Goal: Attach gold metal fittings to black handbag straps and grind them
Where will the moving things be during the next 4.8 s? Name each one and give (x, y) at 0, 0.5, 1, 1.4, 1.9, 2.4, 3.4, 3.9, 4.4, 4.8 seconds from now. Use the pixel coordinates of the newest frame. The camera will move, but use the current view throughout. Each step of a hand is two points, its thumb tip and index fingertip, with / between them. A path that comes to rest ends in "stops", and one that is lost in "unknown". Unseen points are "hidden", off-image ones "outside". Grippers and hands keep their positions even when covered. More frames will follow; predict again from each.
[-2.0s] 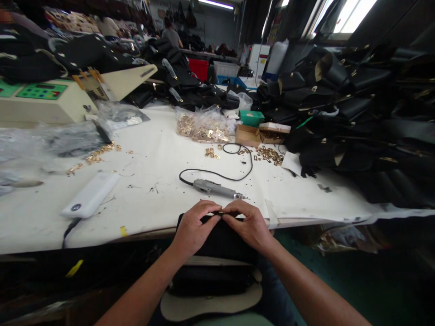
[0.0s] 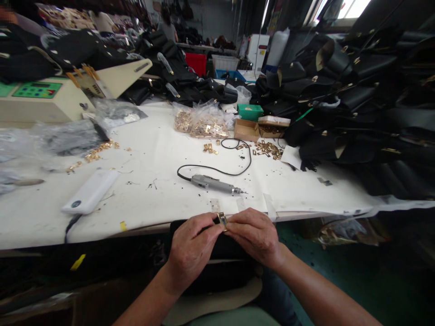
black handbag with cream-lined flap: (215, 266) (216, 271) (216, 270) (217, 270) (216, 269) (215, 268) (211, 264) (212, 264) (212, 263) (213, 255)
gold metal strap fitting: (223, 221) (223, 222) (227, 224) (232, 215) (231, 219) (225, 207) (218, 209) (217, 208) (217, 205) (216, 196)
left hand: (217, 229)/(225, 229) (216, 225)/(219, 222) (217, 226)/(221, 225) (217, 227)/(223, 225) (218, 229)/(227, 222) (217, 218)/(219, 209) (214, 213)/(220, 208) (215, 212)/(219, 209) (215, 205)/(219, 208) (214, 198)/(215, 204)
right hand: (228, 233)/(225, 230) (228, 236)/(224, 230) (232, 218)/(233, 214) (238, 208)/(236, 206) (232, 225)/(228, 215) (228, 210)/(228, 206) (223, 213)/(213, 207) (223, 212)/(213, 208) (222, 205)/(214, 205) (220, 198)/(214, 198)

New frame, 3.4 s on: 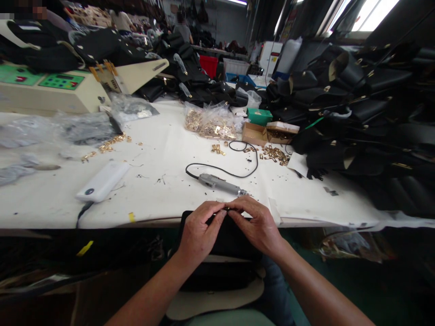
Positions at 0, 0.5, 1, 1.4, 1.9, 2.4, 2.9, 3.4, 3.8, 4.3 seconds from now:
black handbag with cream-lined flap: (219, 261) (219, 260) (219, 260) (217, 253) (216, 250) (215, 249) (216, 248) stops
gold metal strap fitting: (227, 207) (226, 207) (225, 204) (223, 196) (220, 197) stops
left hand: (223, 212)/(228, 207) (223, 211)/(228, 208) (223, 204)/(226, 207) (221, 198)/(221, 203) (216, 207)/(219, 204) (219, 208)/(223, 202) (219, 208)/(222, 203) (219, 207)/(222, 204) (218, 207)/(221, 205) (218, 214)/(221, 209)
right hand: (231, 212)/(223, 205) (231, 211)/(223, 207) (231, 205)/(223, 204) (227, 198)/(221, 198) (226, 194)/(220, 195) (226, 195)/(222, 195) (223, 194)/(222, 195) (225, 199)/(222, 197) stops

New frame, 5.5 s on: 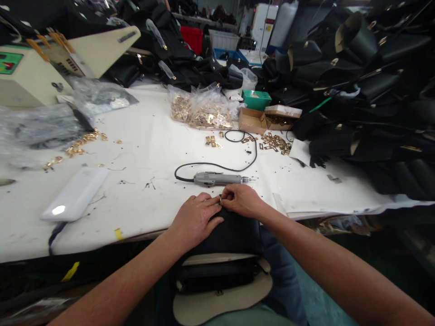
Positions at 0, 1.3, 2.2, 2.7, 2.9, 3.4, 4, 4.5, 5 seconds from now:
black handbag with cream-lined flap: (222, 257) (222, 258) (237, 227) (232, 232) (230, 234) (224, 240) (220, 257) stops
small gold rectangular plate: hidden hidden hidden hidden hidden (258, 168) (222, 197) (222, 202) (221, 200)
right hand: (223, 202)/(224, 201) (226, 202)/(224, 201) (254, 180)/(251, 179) (277, 146)/(275, 148) (277, 147)/(275, 148) (258, 170)/(256, 168) (222, 194)/(220, 194) (221, 197)/(222, 199) (221, 196)/(221, 199)

